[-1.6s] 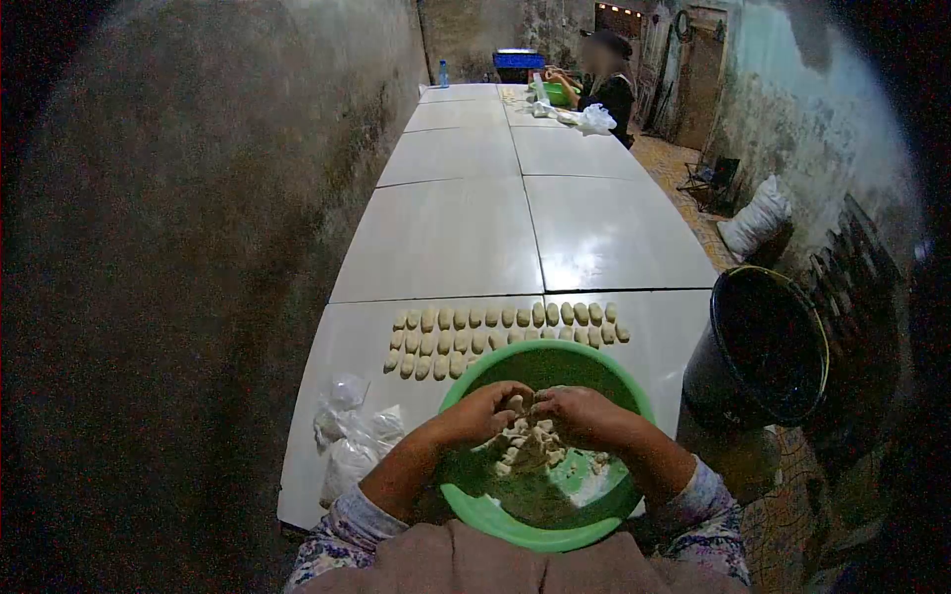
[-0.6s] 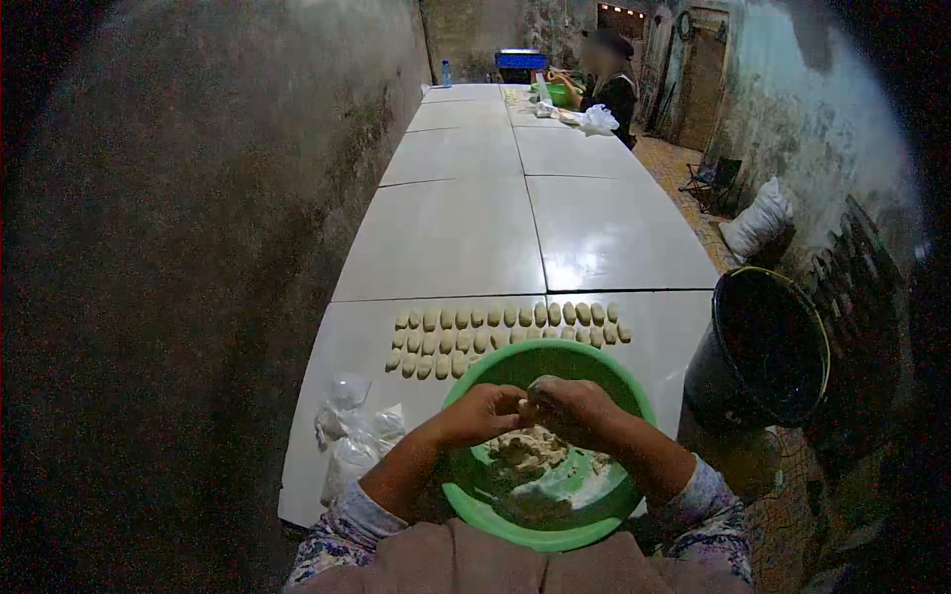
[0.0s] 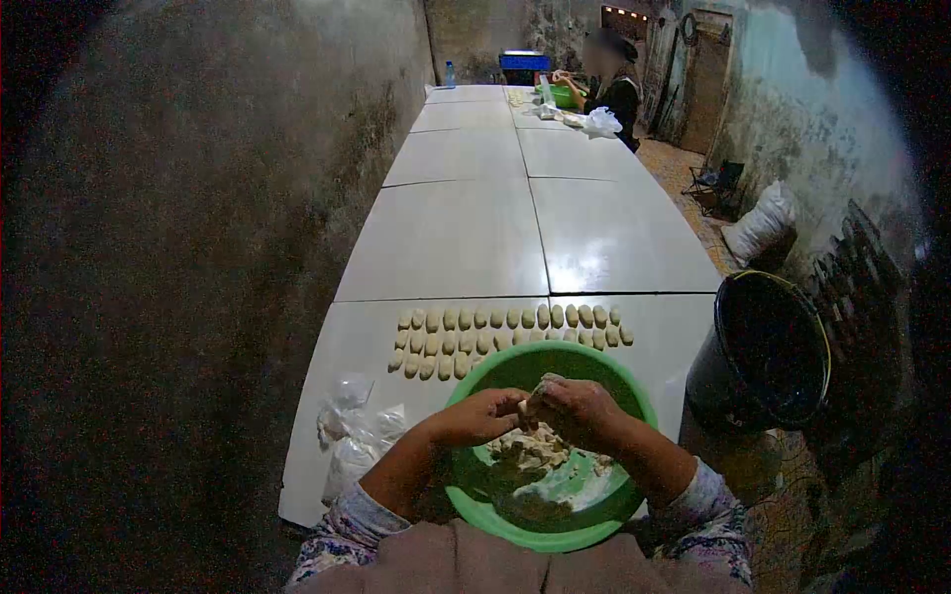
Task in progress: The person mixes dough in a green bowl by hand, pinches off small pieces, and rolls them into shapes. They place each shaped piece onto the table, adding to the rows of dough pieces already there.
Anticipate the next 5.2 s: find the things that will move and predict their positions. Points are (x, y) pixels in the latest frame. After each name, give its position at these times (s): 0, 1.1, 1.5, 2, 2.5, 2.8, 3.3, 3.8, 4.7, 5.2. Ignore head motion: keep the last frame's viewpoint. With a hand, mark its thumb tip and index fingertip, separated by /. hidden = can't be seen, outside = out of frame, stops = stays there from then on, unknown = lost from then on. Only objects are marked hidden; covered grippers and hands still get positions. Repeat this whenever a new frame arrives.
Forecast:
left hand: (523, 419)/(538, 406) (524, 406)/(523, 416) (524, 401)/(531, 388) (516, 394)/(519, 384) (520, 402)/(525, 377) (525, 401)/(523, 367) (523, 401)/(522, 361) (525, 412)/(527, 416) (523, 407)/(524, 402) (525, 408)/(527, 396)
right hand: (538, 412)/(539, 398) (542, 403)/(531, 390) (539, 407)/(534, 399) (551, 402)/(544, 366) (536, 409)/(536, 398) (543, 411)/(537, 390) (542, 401)/(539, 391) (542, 415)/(533, 404) (534, 398)/(536, 387) (540, 399)/(543, 389)

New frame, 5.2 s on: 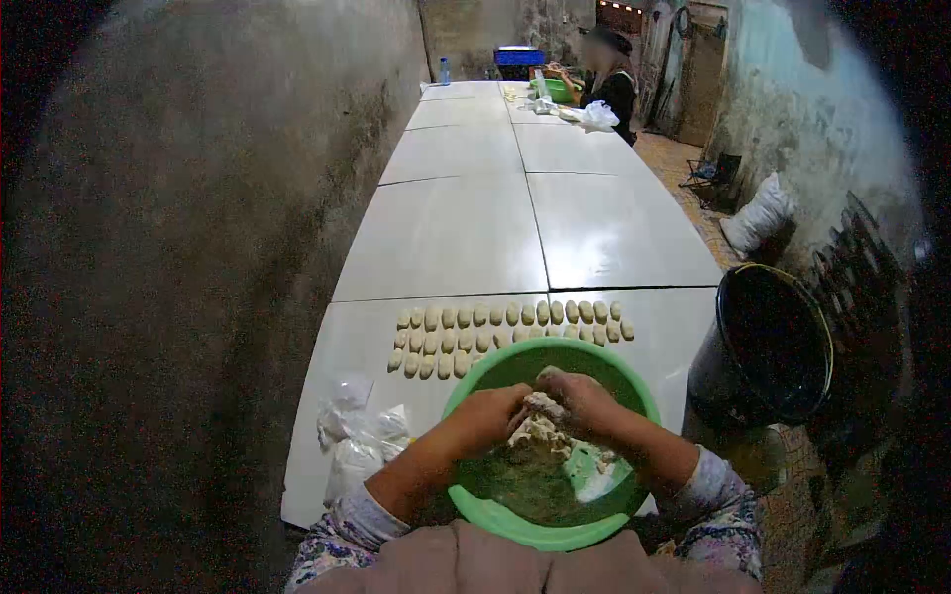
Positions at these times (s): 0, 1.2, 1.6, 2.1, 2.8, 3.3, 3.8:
left hand: (526, 407)/(528, 395) (533, 401)/(528, 400) (531, 408)/(525, 398) (522, 385)/(518, 402) (531, 403)/(533, 410) stops
right hand: (541, 398)/(544, 387) (544, 400)/(542, 386) (542, 397)/(547, 385) (542, 394)/(537, 365) (535, 410)/(529, 394) (541, 390)/(538, 382) (539, 392)/(537, 382)

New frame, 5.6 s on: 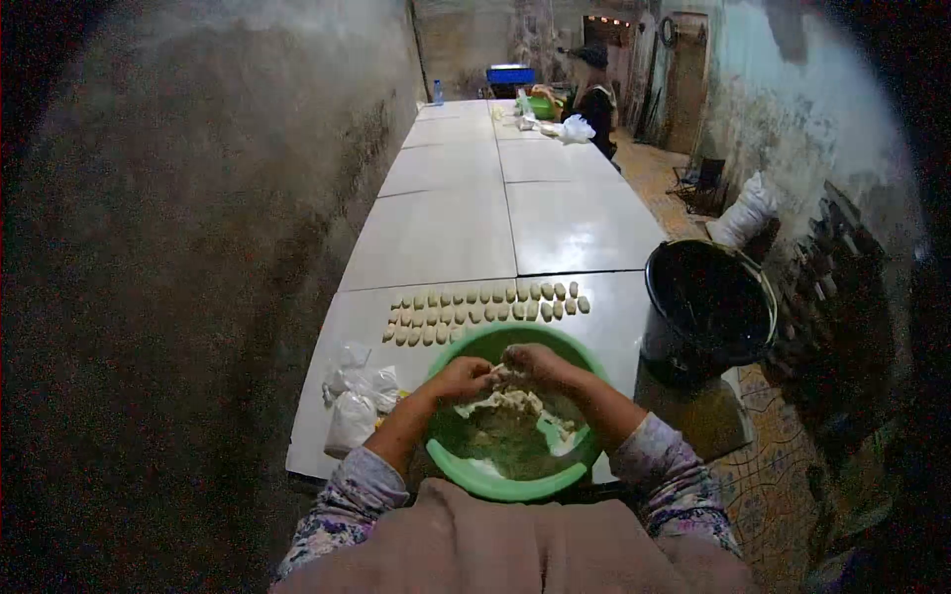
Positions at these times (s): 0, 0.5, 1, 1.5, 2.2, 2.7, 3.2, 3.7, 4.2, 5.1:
small dough piece: (499, 371) hidden hidden hidden (490, 368) (490, 357) (490, 349) (488, 353) (488, 354) (480, 348)
left hand: (494, 375)/(493, 373) (516, 399)/(509, 391) (501, 387)/(498, 378) (488, 375)/(486, 365) (480, 375)/(482, 365) (483, 366)/(484, 363) (482, 357)/(483, 355) (483, 360)/(483, 356) (487, 359)/(481, 363) (484, 352)/(484, 361)
right hand: (502, 370)/(509, 362) (523, 391)/(520, 382) (512, 388)/(504, 375) (503, 379)/(494, 371) (499, 358)/(493, 355) (497, 349)/(494, 343) (488, 342)/(491, 339) (489, 346)/(493, 345) (484, 350)/(485, 347) (492, 354)/(488, 348)

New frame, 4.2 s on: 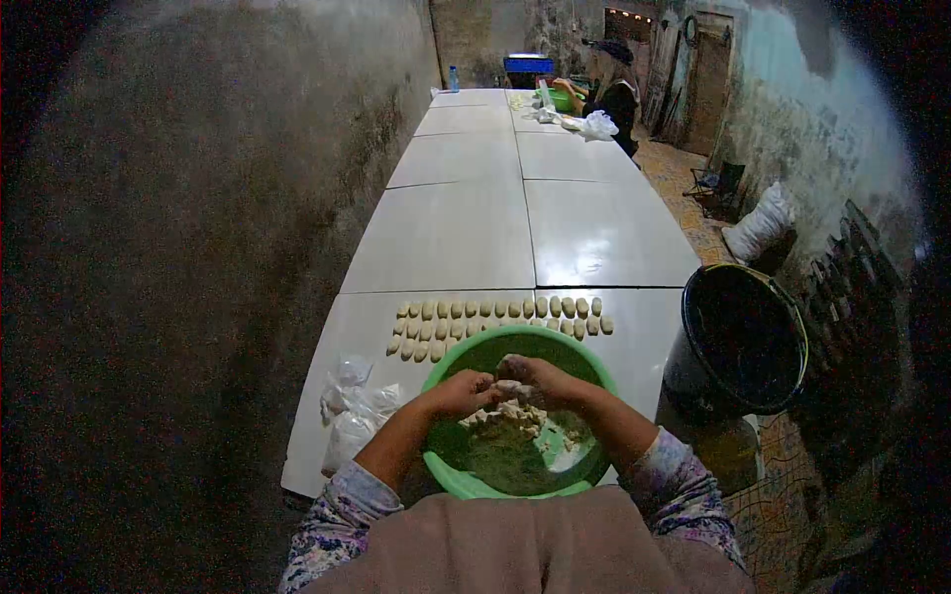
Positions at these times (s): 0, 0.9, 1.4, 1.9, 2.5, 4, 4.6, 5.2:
small dough piece: (504, 386) (496, 379) (501, 381) (500, 376) (492, 366) (498, 367) (521, 347) (620, 305)
left hand: (502, 392)/(495, 393) (499, 386)/(499, 394) (498, 389)/(499, 388) (501, 385)/(500, 384) (493, 365)/(493, 374) (495, 367)/(495, 359) (493, 364)/(477, 332) (480, 380)/(469, 335)
right hand: (500, 384)/(501, 380) (508, 387)/(504, 380) (507, 372)/(502, 370) (509, 375)/(505, 371) (503, 391)/(497, 333) (506, 370)/(502, 361) (524, 356)/(518, 343) (623, 293)/(626, 291)

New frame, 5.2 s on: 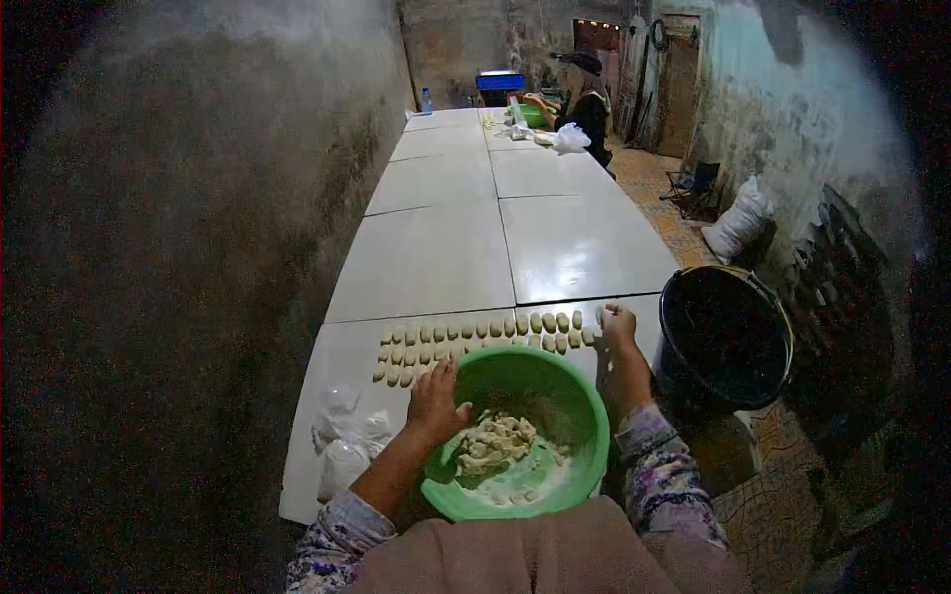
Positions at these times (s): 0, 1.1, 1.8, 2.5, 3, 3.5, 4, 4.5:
green plastic bowl: (514, 435) (517, 444) (517, 460) (531, 479) (525, 454) stops
crumbly dough mixture: (495, 443) (500, 448) (501, 469) (524, 476) (510, 427) stops
left hand: (465, 402)/(451, 359) (461, 403)/(457, 362) (477, 415)/(474, 369) (501, 425)/(510, 384) (515, 453)/(524, 417) (499, 459)/(501, 442) (512, 465)/(523, 450) (518, 457)/(520, 456)
right hand: (602, 304)/(605, 302) (510, 400)/(502, 384) (520, 451)/(502, 433) (533, 439)/(520, 425) (526, 441)/(518, 424) (521, 439)/(510, 429) (525, 464)/(522, 448) (527, 458)/(525, 448)

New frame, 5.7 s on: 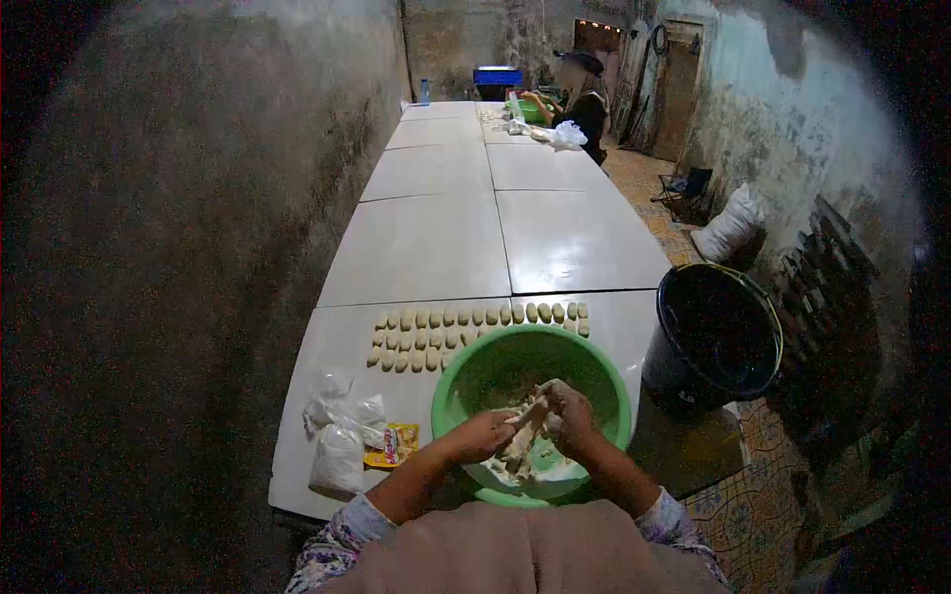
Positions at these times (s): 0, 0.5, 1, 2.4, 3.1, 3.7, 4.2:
small dough piece: (525, 429) (520, 413) (522, 430) (524, 419) (515, 413) (521, 409) (510, 407)
left hand: (514, 424)/(520, 423) (506, 426)/(512, 399) (520, 435)/(519, 437) (510, 432)/(521, 426) (517, 414)/(518, 403) (517, 411)/(519, 409) (506, 410)/(503, 407)
right hand: (542, 406)/(542, 395) (532, 403)/(533, 399) (522, 429)/(527, 414) (536, 409)/(529, 393) (519, 432)/(519, 405) (522, 416)/(523, 397) (516, 427)/(516, 406)

